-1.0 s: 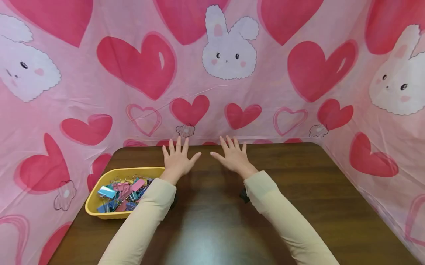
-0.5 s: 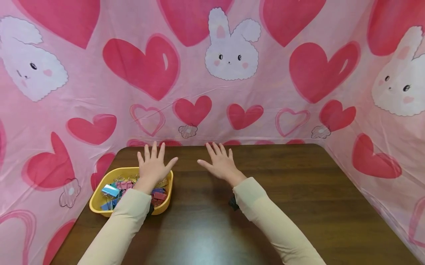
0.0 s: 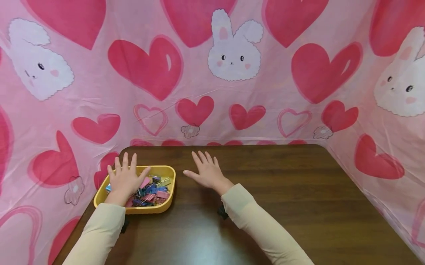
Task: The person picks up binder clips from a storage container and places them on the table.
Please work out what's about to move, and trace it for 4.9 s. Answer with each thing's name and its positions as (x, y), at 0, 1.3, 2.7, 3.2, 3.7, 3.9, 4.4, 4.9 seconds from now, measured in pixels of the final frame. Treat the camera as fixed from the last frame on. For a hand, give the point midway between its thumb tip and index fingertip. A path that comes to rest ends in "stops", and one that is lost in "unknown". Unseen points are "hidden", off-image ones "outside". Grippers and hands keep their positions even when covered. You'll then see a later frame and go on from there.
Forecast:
yellow plastic tray of binder clips: (136, 189) (139, 190) (146, 189) (165, 186) (182, 186) (186, 186) (195, 186) (196, 186)
left hand: (140, 162) (116, 183) (127, 182) (147, 180) (162, 178) (167, 178) (177, 180) (175, 184)

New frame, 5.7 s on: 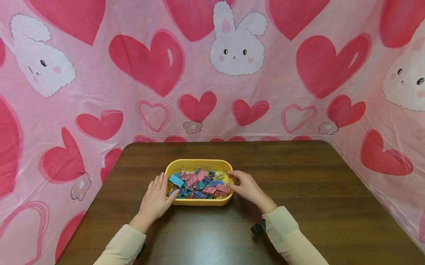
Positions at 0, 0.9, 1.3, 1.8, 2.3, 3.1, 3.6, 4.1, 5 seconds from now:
pink binder clip: (223, 189) (222, 186) (223, 180) (230, 166) (239, 160) (244, 165) stops
right hand: (227, 181) (225, 183) (228, 174) (239, 159) (249, 155) (254, 161) (256, 165) (259, 164) (241, 148)

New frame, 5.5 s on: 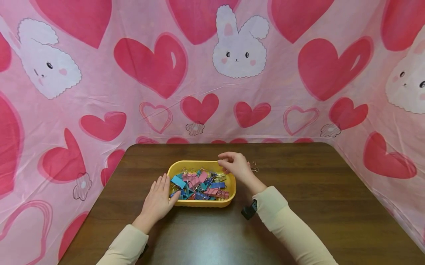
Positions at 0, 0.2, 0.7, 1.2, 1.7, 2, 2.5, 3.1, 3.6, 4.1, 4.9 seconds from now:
pink binder clip: (194, 182) (194, 182) (194, 182) (194, 182) (192, 183) (192, 183) (192, 179) (200, 170) (215, 159) (230, 154) (255, 150)
right hand: (218, 160) (210, 167) (198, 180) (194, 186) (192, 188) (192, 188) (195, 185) (207, 173) (224, 161) (239, 154) (264, 151)

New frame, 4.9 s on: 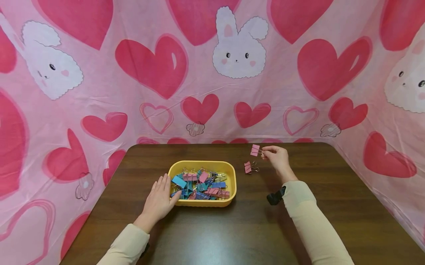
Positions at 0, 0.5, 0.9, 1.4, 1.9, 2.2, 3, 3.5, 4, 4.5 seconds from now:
pink binder clip: (255, 150) (262, 157) (262, 163) (263, 167) stops
right hand: (264, 150) (272, 156) (272, 161) (272, 164) (271, 163) (272, 162) (265, 147) (242, 146) (218, 156) (206, 161)

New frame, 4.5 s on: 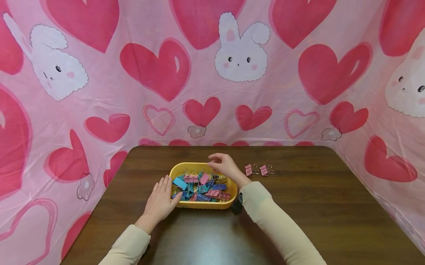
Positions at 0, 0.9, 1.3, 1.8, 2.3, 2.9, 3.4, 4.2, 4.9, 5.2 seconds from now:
large pink binder clip: (205, 179) (205, 179) (204, 179) (206, 178) (206, 172) (216, 164) (236, 152) (271, 155) (278, 166) (278, 169)
right hand: (207, 162) (200, 172) (201, 173) (207, 172) (213, 167) (224, 157) (247, 146) (284, 150) (289, 161) (289, 163)

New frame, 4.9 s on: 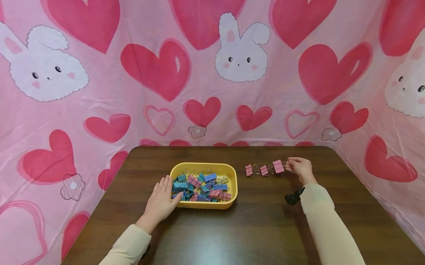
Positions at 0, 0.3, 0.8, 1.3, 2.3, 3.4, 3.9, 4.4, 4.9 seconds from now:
right hand: (289, 161) (289, 163) (289, 164) (293, 155) (232, 149) (200, 179) (197, 184) (202, 183) (208, 175)

